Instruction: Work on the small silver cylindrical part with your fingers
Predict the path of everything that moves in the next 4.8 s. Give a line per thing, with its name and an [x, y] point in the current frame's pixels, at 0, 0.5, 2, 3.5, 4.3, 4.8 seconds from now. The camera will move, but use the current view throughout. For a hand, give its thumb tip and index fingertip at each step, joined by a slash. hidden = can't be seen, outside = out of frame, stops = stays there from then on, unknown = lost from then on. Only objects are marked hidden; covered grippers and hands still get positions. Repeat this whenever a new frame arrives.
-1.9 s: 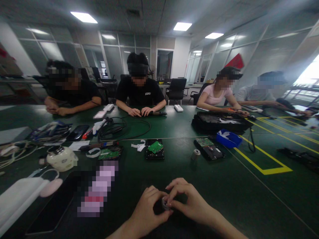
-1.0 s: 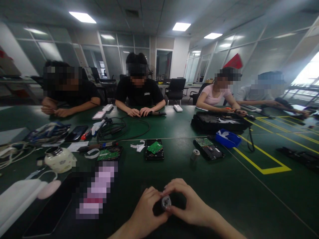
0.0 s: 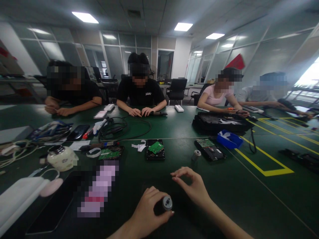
right hand: [174, 177]/[176, 177] [175, 174]/[175, 173] [166, 203]/[165, 202] [167, 199]/[164, 200] [164, 202]/[164, 204] [175, 174]/[174, 173]

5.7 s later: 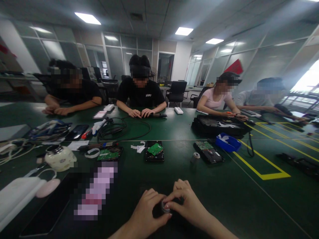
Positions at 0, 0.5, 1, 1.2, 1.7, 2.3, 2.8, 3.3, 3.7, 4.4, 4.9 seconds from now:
small silver cylindrical motor: [165, 206] [166, 208] [167, 209] [167, 208] [165, 199] [164, 203] [165, 207] stops
left hand: [169, 215]/[169, 204] [167, 216]/[170, 198] [168, 208]/[167, 206] [168, 208]/[168, 206] [154, 182]/[155, 180] [152, 182]/[152, 180] [166, 204]/[166, 202] [164, 208]/[172, 198] [168, 209]/[169, 194] [152, 186]/[150, 174] [165, 201]/[164, 196]
right hand: [163, 203]/[166, 205] [174, 203]/[169, 199] [164, 217]/[161, 198] [165, 216]/[162, 201] [158, 203]/[162, 193] [161, 209]/[161, 197] [161, 216]/[159, 200] [162, 215]/[159, 200] [163, 215]/[158, 201] [161, 216]/[159, 202] [161, 217]/[159, 201]

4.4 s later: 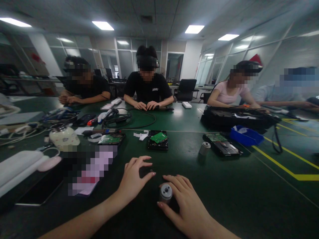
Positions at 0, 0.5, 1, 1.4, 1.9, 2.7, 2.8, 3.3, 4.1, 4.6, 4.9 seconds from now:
left hand: [152, 172]/[152, 159] [166, 185]/[165, 180] [160, 192]/[175, 181] [164, 190]/[168, 175] [165, 189]/[167, 184] [151, 166]/[151, 153] [154, 167]/[153, 155] [164, 186]/[169, 186] [167, 193]/[169, 175] [166, 186]/[170, 182] [154, 169]/[154, 158]

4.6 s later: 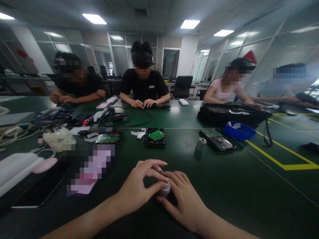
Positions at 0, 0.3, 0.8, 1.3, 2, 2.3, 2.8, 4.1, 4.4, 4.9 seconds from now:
left hand: [164, 182]/[168, 177] [153, 165]/[152, 155] [159, 170]/[159, 167] [167, 189]/[169, 181] [166, 187]/[169, 178] [161, 171]/[161, 169] [149, 163]/[149, 151] [167, 193]/[162, 186] [165, 185]/[170, 180] [150, 160]/[149, 154]

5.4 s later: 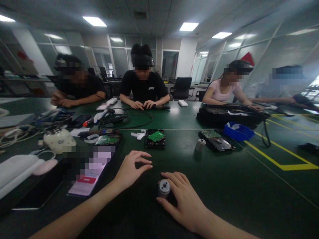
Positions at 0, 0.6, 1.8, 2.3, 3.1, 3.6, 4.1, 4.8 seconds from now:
left hand: [152, 165]/[152, 159] [166, 185]/[169, 181] [153, 165]/[152, 161] [152, 165]/[151, 158] [165, 196]/[178, 180] [164, 183]/[164, 181] [164, 178]/[167, 178] [151, 163]/[149, 151]

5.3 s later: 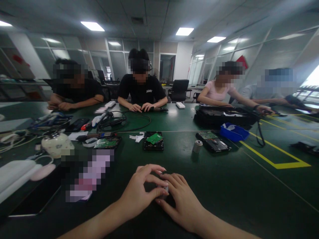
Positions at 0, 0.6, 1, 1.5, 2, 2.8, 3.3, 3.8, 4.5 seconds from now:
left hand: [166, 189]/[167, 183] [166, 197]/[170, 183] [165, 195]/[161, 179] [163, 186]/[165, 184] [147, 166]/[146, 159] [163, 184]/[165, 183] [157, 187]/[165, 172] [164, 188]/[164, 179] [146, 166]/[147, 157]

